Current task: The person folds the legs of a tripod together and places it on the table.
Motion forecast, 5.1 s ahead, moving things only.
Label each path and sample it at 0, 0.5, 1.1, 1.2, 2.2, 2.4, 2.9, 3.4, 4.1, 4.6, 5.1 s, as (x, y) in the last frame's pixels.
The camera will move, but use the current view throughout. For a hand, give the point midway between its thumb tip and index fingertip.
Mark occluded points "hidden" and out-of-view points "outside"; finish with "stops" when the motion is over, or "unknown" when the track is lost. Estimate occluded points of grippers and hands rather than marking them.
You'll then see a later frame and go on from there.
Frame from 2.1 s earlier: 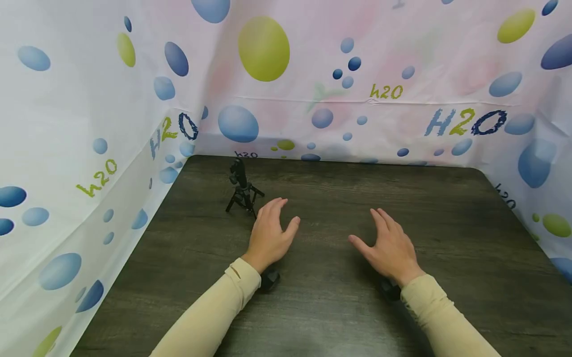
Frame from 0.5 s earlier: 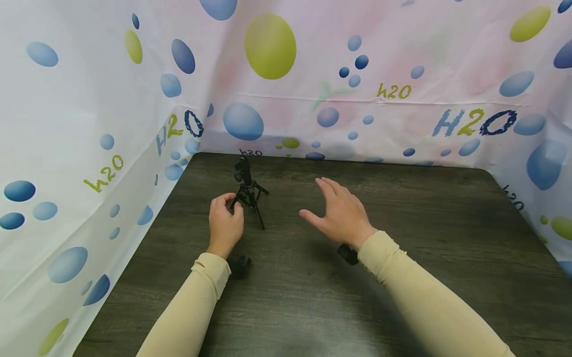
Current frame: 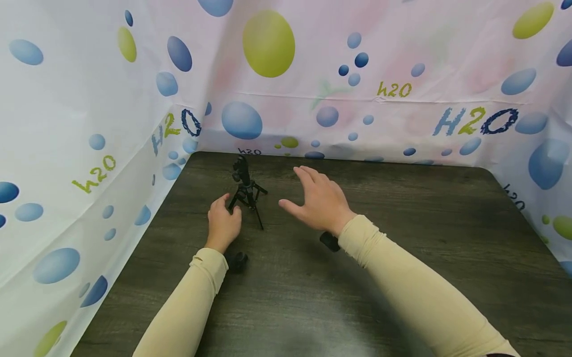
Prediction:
right hand: (288, 185) (270, 179) (254, 174) (250, 173) (235, 163) stops

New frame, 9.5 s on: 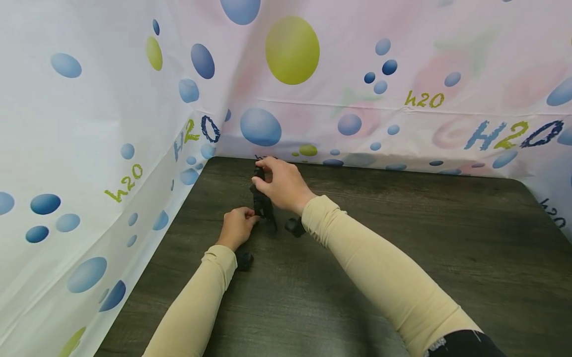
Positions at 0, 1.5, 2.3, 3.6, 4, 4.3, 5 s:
right hand: (254, 172) (278, 213) (275, 219) (273, 218) (271, 220) (270, 222) (268, 223)

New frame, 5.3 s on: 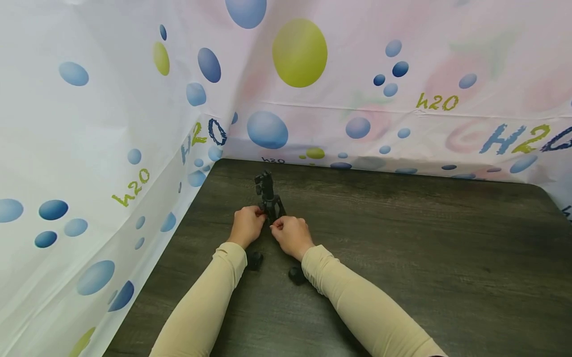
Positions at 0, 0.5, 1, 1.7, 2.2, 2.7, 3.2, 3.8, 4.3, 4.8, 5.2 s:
left hand: (266, 215) (264, 214) (270, 226) (267, 226) (266, 225) (265, 225) (265, 224) (264, 219) stops
right hand: (271, 228) (272, 227) (282, 215) (283, 218) (282, 220) (281, 221) (280, 221) (279, 223) (277, 225) stops

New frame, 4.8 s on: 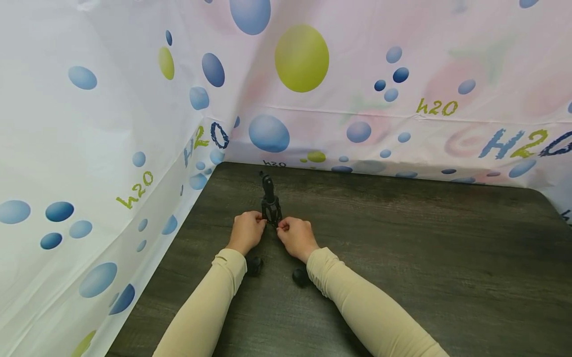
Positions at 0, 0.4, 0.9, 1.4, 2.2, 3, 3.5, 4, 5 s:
left hand: (264, 219) (264, 218) (264, 217) (265, 217) (271, 231) (269, 201) (269, 187) stops
right hand: (277, 229) (275, 230) (272, 232) (270, 234) (283, 221) (281, 218) stops

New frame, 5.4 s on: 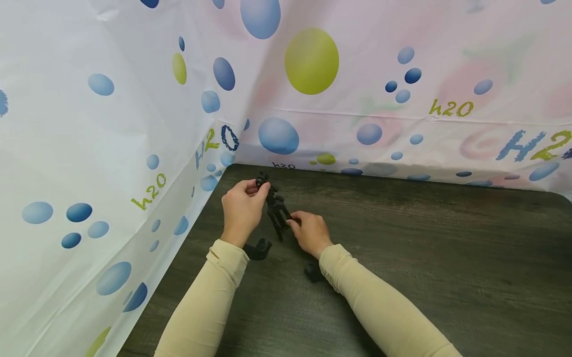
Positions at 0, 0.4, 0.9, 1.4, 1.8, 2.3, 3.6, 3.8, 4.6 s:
small black tripod: (275, 203) (276, 204) (276, 207) (275, 210) (275, 213) (275, 215) (276, 222) stops
left hand: (263, 183) (255, 183) (247, 187) (244, 194) (243, 198) (243, 202) (246, 215) stops

